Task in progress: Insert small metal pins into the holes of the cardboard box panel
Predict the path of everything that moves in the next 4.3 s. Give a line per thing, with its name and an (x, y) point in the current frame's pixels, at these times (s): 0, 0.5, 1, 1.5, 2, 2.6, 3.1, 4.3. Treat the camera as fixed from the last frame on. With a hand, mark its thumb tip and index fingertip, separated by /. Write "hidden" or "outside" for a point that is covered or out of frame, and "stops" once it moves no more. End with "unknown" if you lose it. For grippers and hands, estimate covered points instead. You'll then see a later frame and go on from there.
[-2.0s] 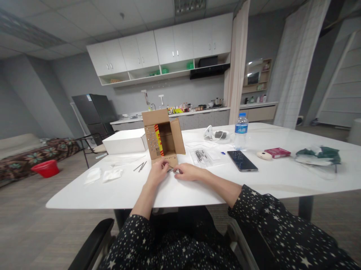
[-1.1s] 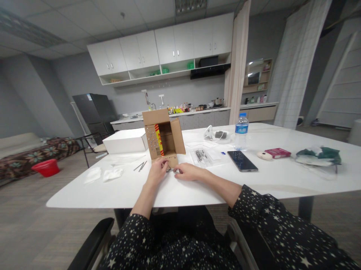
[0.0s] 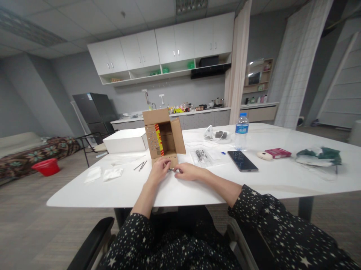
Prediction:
left hand: (170, 163)/(172, 162) (170, 163)/(171, 163) (170, 163)/(170, 163) (169, 164)/(171, 163) (171, 160)/(174, 158) (175, 153)/(177, 151) (172, 154)/(172, 151) (155, 154)/(157, 151)

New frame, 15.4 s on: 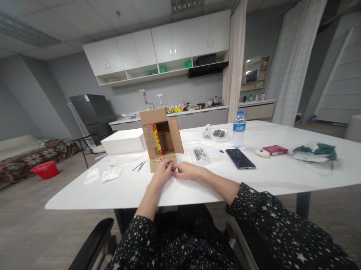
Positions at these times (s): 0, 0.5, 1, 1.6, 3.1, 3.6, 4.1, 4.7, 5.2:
left hand: (171, 164)/(173, 161) (168, 162)/(171, 157) (167, 159)/(169, 155) (162, 157)/(164, 160) (164, 159)/(165, 160) unknown

